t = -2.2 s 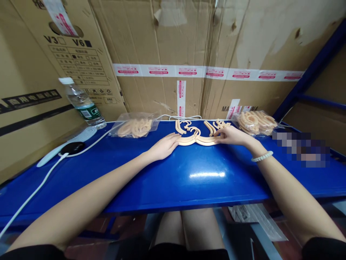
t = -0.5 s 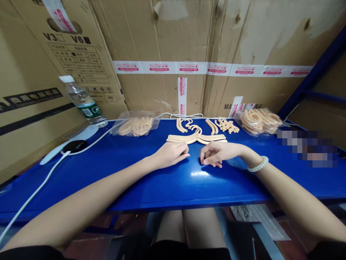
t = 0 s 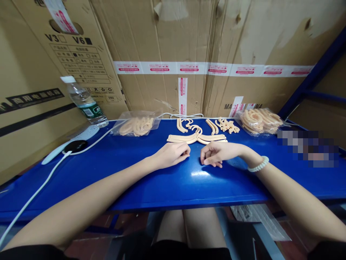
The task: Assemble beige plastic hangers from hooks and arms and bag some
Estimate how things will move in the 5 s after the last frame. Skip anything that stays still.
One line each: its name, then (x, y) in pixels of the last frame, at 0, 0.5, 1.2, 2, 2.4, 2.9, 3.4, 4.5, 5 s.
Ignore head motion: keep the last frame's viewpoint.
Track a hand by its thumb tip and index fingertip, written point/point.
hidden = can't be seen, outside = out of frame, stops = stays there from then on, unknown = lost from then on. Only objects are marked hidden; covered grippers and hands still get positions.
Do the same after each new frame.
beige hanger arm: (178, 126) (178, 126) (178, 126) (178, 126) (178, 126) (180, 128) hidden (182, 128) (183, 131)
beige hanger hook: (189, 125) (189, 125) (189, 125) (189, 125) (189, 125) (187, 124) (189, 119) (209, 126) (213, 132)
left hand: (188, 153)/(187, 155) (186, 150)/(180, 157) (189, 153)/(188, 155) (187, 150)/(177, 155) (181, 131)/(185, 131) (177, 130)/(182, 130) unknown
right hand: (203, 166)/(203, 166) (204, 166)/(204, 165) (204, 166)/(203, 166) (203, 165)/(204, 165) (199, 130)/(198, 131) (188, 126)/(184, 123) (189, 120)/(187, 120) (202, 135)/(210, 133) (201, 142)/(203, 139)

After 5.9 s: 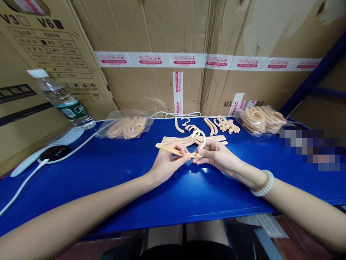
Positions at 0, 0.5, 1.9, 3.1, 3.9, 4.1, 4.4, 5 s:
beige hanger arm: (174, 150) (172, 149) (170, 152) (171, 147) (173, 148) (171, 148) (169, 147) (162, 141)
beige hanger hook: (202, 139) (205, 138) (194, 137) (193, 138) (190, 137) (191, 139) (184, 142) (184, 125)
beige hanger arm: (210, 126) (210, 126) (209, 126) (206, 132) (209, 134) (208, 135) (210, 136) (212, 139)
left hand: (192, 156)/(183, 157) (193, 155)/(185, 155) (193, 153)/(182, 144) (193, 155)/(179, 147) (192, 156)/(180, 148) (193, 157)/(178, 148) (192, 157)/(177, 148) (183, 144)/(174, 139)
right hand: (195, 151)/(199, 151) (194, 153)/(199, 151) (212, 132)/(207, 134) (198, 152)/(198, 143) (198, 151)/(196, 145) (197, 153)/(197, 146) (196, 155)/(197, 148) (214, 144)/(214, 138)

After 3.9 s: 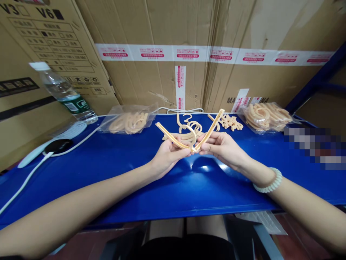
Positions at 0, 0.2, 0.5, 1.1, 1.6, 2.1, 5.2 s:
beige hanger arm: (174, 139) (173, 140) (171, 139) (164, 131) (180, 144) stops
beige hanger hook: (192, 133) (193, 135) (186, 137) (186, 120) (201, 131) stops
beige hanger arm: (211, 130) (210, 131) (212, 132) (215, 135) (215, 146) (213, 146) (215, 148)
left hand: (194, 151)/(181, 144) (194, 152)/(179, 143) (193, 153)/(178, 144) (184, 139)/(175, 134) (174, 142)/(169, 138) (173, 144)/(169, 143) (179, 148)/(179, 150)
right hand: (200, 147)/(198, 140) (199, 149)/(198, 142) (197, 150)/(199, 144) (217, 140)/(217, 134) (223, 147)/(224, 145) (223, 145)/(222, 145) unknown

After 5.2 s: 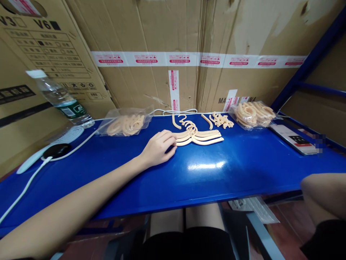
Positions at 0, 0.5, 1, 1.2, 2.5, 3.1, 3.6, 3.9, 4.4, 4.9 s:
beige hanger arm: (175, 123) (175, 123) (175, 123) (175, 123) (175, 123) (176, 123) (177, 125) (175, 124) (174, 116) (178, 127)
beige hanger hook: (183, 118) (183, 118) (183, 118) (183, 118) (183, 118) (183, 114) (181, 113) (179, 112) (193, 109) (199, 118)
left hand: (175, 146)/(175, 147) (175, 146)/(175, 147) (176, 145)/(178, 140) (177, 145)/(179, 133) (166, 131)/(171, 123) (174, 125)/(180, 123) (175, 128)/(181, 126) (177, 127)/(179, 127) (173, 118)/(177, 117) (185, 138)/(175, 121)

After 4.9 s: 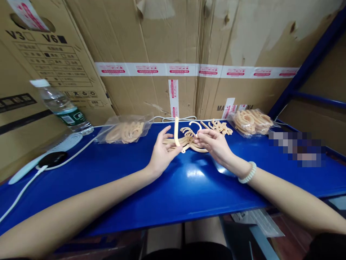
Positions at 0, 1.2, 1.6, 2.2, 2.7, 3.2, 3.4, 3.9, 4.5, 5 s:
beige hanger arm: (176, 136) (169, 150) (170, 146) (170, 143) (166, 143) (166, 142) (166, 142) (166, 142) (167, 142) (169, 146)
beige hanger hook: (197, 127) (193, 139) (196, 141) (188, 141) (184, 137) (183, 136) (183, 135) (183, 135) (175, 140) (179, 148)
beige hanger arm: (205, 126) (205, 126) (205, 126) (205, 126) (209, 126) (196, 138) (200, 144) (192, 129) (198, 134) (199, 139)
left hand: (184, 147)/(174, 129) (187, 155)/(179, 159) (188, 153)/(179, 142) (188, 155)/(181, 150) (186, 153)/(180, 148) (186, 152)/(179, 148) (186, 152)/(179, 147) (185, 151)/(178, 146) (187, 153)/(178, 148) (188, 158)/(179, 153)
right hand: (198, 134)/(200, 133) (189, 152)/(192, 152) (187, 152)/(192, 153) (214, 129)/(207, 128) (209, 124)/(206, 123) (203, 129)/(201, 134) (195, 145)/(192, 141) (204, 129)/(200, 127) (190, 150)/(191, 146) (189, 158)/(189, 153)

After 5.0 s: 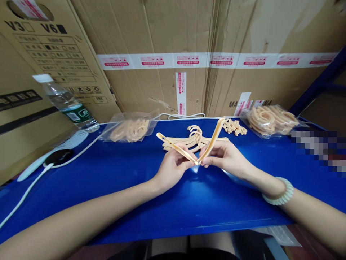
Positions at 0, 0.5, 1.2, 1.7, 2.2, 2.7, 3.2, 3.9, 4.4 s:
beige plastic hanger: (196, 136) (196, 136) (196, 136) (196, 136) (198, 136) (199, 134) (192, 125) (192, 121) (195, 123)
beige plastic hanger: (197, 141) (197, 141) (197, 141) (197, 141) (199, 141) (199, 139) (194, 128) (193, 125) (196, 126)
beige hanger arm: (180, 148) (180, 148) (180, 148) (180, 148) (183, 146) (186, 146) (182, 134) (178, 132) (183, 134)
beige hanger hook: (199, 135) (199, 135) (199, 135) (199, 135) (203, 131) (203, 129) (197, 121) (193, 118) (199, 120)
beige hanger arm: (217, 152) (217, 152) (217, 152) (217, 152) (218, 148) (215, 146) (206, 134) (208, 130) (211, 133)
beige hanger arm: (176, 148) (180, 147) (169, 138) (182, 156) (184, 154) (186, 153) (183, 138) stops
beige hanger hook: (188, 152) (197, 146) (196, 123) (204, 142) (202, 138) (202, 137) (196, 126) stops
beige hanger arm: (212, 142) (210, 145) (213, 143) (216, 159) (215, 154) (212, 153) (205, 137) (209, 136) (210, 138)
pile of small beige clips: (234, 127) (234, 127) (234, 127) (234, 127) (234, 127) (234, 127) (234, 127) (233, 121) (243, 126)
left hand: (198, 163)/(188, 156) (196, 165)/(187, 155) (179, 139)/(175, 138) (178, 153)/(172, 152) (176, 154)/(175, 152) (189, 161)/(186, 142) (189, 142)/(184, 129) (190, 142)/(186, 128) (191, 138)/(185, 123)
right hand: (200, 164)/(200, 157) (198, 167)/(198, 160) (216, 146)/(218, 142) (227, 161)/(229, 158) (226, 155)/(216, 140) (201, 160)/(206, 139) (198, 140)/(201, 127) (229, 130)/(224, 123) (211, 132)/(212, 120)

